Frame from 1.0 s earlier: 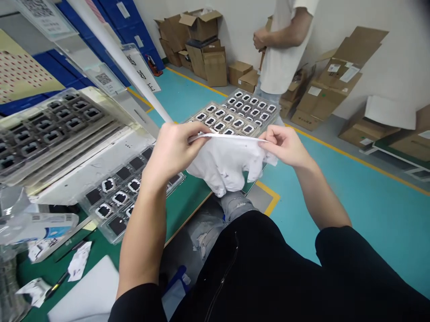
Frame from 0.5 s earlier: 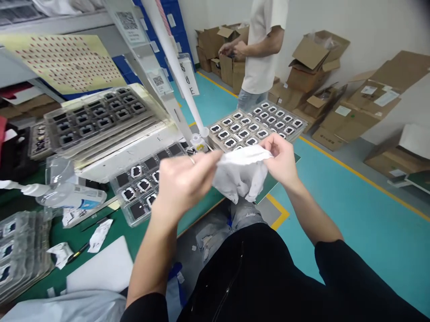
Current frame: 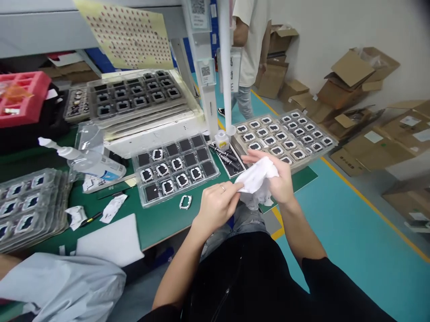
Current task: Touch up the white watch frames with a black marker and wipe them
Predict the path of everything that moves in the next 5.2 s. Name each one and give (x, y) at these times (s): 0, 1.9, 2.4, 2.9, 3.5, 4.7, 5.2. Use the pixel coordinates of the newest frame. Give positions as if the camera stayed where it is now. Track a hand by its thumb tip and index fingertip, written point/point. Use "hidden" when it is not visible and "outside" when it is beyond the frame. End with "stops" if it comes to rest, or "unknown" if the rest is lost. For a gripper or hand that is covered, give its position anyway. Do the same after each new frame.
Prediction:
white wiping cloth: (257, 182) (239, 174) (240, 174) (240, 174) (235, 176) (227, 186) (224, 187)
left hand: (239, 191)/(244, 189) (193, 202)/(181, 198) (191, 200)/(184, 196) (190, 201)/(185, 197) (198, 197)/(189, 193) (202, 196)/(202, 195) (206, 202)/(203, 200)
right hand: (258, 166)/(249, 152) (219, 124)/(223, 127) unknown

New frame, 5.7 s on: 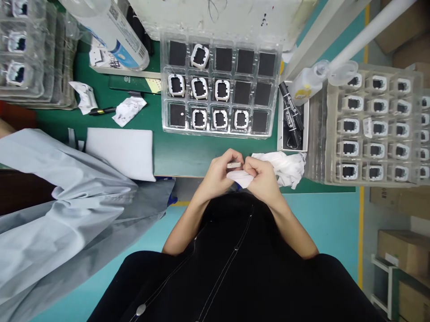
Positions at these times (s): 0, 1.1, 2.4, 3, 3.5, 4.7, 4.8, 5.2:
white wiping cloth: (279, 169) (278, 168) (270, 172) (275, 173) (270, 176) (285, 171) (285, 171) (282, 179)
white watch frame: (234, 165) (231, 163) (233, 165) (243, 171) (244, 174) (243, 168) (243, 168) (247, 171)
left hand: (242, 170)/(241, 166) (241, 166)/(239, 164) (254, 161)/(245, 157) (260, 172)/(255, 164) (261, 178)/(255, 170) (267, 174)/(255, 168) (267, 174)/(254, 168) (266, 175)/(258, 171)
right hand: (230, 173)/(259, 176) (240, 160)/(267, 175) (261, 161)/(273, 168) (271, 162)/(289, 175) (249, 169)/(285, 178) (292, 152)/(282, 171) (290, 152)/(282, 171) (274, 164)/(283, 179)

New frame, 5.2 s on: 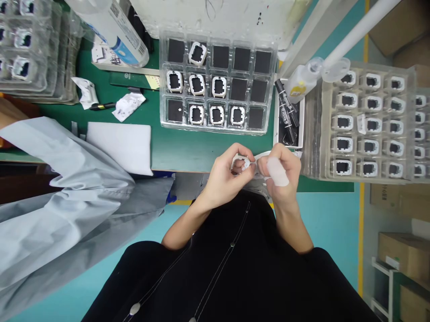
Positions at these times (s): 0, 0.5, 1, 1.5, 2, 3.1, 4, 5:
white wiping cloth: (274, 171) (266, 168) (272, 168) (268, 167) (266, 162) (278, 161) stops
white watch frame: (241, 164) (239, 169) (239, 166) (228, 160) (228, 156) (233, 159) (240, 174) (227, 156)
black marker: (287, 122) (287, 122) (287, 122) (287, 122) (287, 122) (287, 112) (294, 215) (261, 180)
left hand: (260, 168)/(251, 164) (251, 170)/(253, 163) (256, 163)/(251, 162) (252, 154)/(240, 157) (254, 150)/(235, 151) (248, 168)/(240, 153) (255, 184)/(249, 162) (244, 159)/(235, 151)
right hand: (265, 155)/(276, 172) (244, 164)/(271, 177) (268, 153)/(275, 178) (269, 153)/(265, 159) (271, 152)/(269, 147) (284, 123)/(289, 107) (255, 202)/(272, 206) (233, 166)/(238, 164)

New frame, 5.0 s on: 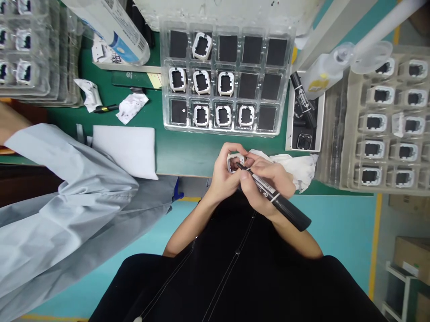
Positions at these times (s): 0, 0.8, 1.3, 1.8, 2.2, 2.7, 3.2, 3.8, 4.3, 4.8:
white watch frame: (235, 163) (238, 166) (240, 166) (243, 168) (241, 169) (242, 169) (244, 168) (245, 166) (241, 164) (239, 167)
black marker: (275, 198) (273, 201) (275, 201) (273, 204) (280, 197) (285, 191) (282, 196) (283, 194) (286, 198) (301, 212)
left hand: (253, 167)/(244, 156) (247, 168)/(247, 160) (249, 168)/(248, 160) (251, 169)/(251, 163) (249, 170)/(247, 162) (255, 172)/(248, 162) (258, 171)/(252, 160) (257, 169)/(253, 159) (258, 170)/(251, 159) (264, 166)/(250, 163)
right hand: (241, 176)/(248, 175) (242, 170)/(244, 172) (244, 171)/(245, 173) (246, 172)/(246, 177) (246, 172)/(247, 175) (247, 169)/(251, 173) (251, 169)/(253, 173) (252, 167)/(255, 172) (249, 170)/(253, 174) (255, 178)/(264, 178)

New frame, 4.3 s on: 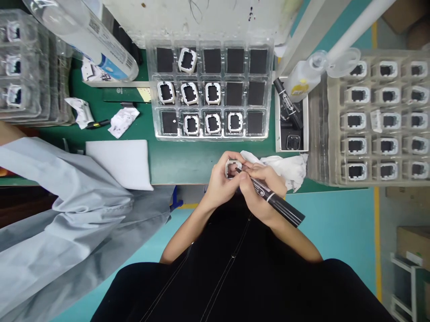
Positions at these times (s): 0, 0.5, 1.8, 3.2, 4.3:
white watch frame: (233, 168) (230, 172) (231, 181) (180, 138) (173, 122)
black marker: (274, 199) (286, 212) hidden (296, 188) (286, 184)
left hand: (249, 173)/(243, 163) (253, 169)/(241, 167) (258, 188)/(241, 175) (197, 126)/(183, 137) (163, 122)/(163, 126)
right hand: (240, 174)/(243, 178) (245, 182)/(252, 181) unknown

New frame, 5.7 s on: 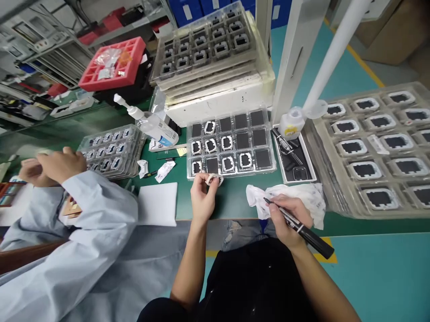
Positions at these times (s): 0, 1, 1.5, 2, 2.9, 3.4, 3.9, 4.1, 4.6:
white watch frame: (213, 180) (246, 197) (247, 196) (250, 196) stops
black marker: (301, 230) (300, 228) (286, 233) (292, 228) (283, 227) (284, 227) (279, 231) (286, 226) (282, 232)
left hand: (219, 178)/(212, 185) (255, 199)/(255, 198) (255, 198)/(253, 198) (261, 199)/(257, 201) (254, 199)/(255, 202) (254, 198)/(256, 202) (254, 199)/(254, 205) (254, 199)/(254, 205) (254, 200)/(250, 211)
right hand: (270, 206)/(274, 204) (271, 204)/(281, 206) (260, 207)/(268, 206) (259, 204)/(264, 207) (255, 202)/(256, 204) (255, 202)/(257, 204) (253, 202)/(252, 206) stops

